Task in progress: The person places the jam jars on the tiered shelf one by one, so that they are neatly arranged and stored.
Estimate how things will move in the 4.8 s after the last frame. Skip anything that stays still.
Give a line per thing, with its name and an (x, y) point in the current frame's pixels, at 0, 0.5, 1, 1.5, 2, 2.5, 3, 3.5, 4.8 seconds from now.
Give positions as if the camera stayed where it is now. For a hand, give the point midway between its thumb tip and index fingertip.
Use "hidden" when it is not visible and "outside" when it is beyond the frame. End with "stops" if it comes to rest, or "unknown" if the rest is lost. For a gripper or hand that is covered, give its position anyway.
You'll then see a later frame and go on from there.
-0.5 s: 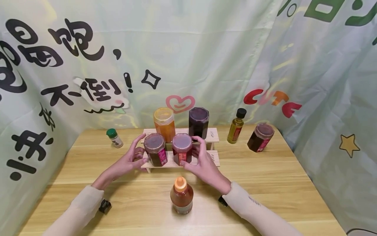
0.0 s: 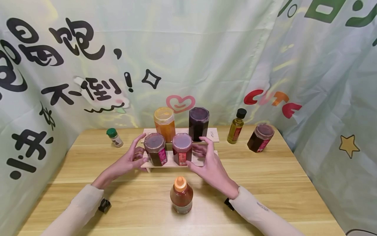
right hand: (196, 150) (204, 154) (227, 153) (257, 147) (272, 142) (271, 136) (267, 134) (267, 134) (267, 139)

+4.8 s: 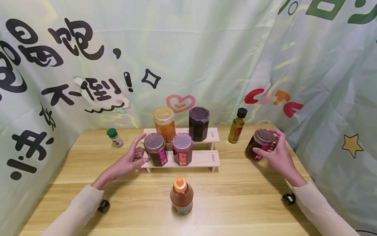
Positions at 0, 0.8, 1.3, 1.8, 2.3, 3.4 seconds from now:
dark jam jar with red-pink label: (260, 144) (254, 148) (245, 152) (232, 152) (220, 151) (216, 148)
right hand: (268, 139) (262, 145) (253, 149) (239, 149) (226, 149) (221, 146)

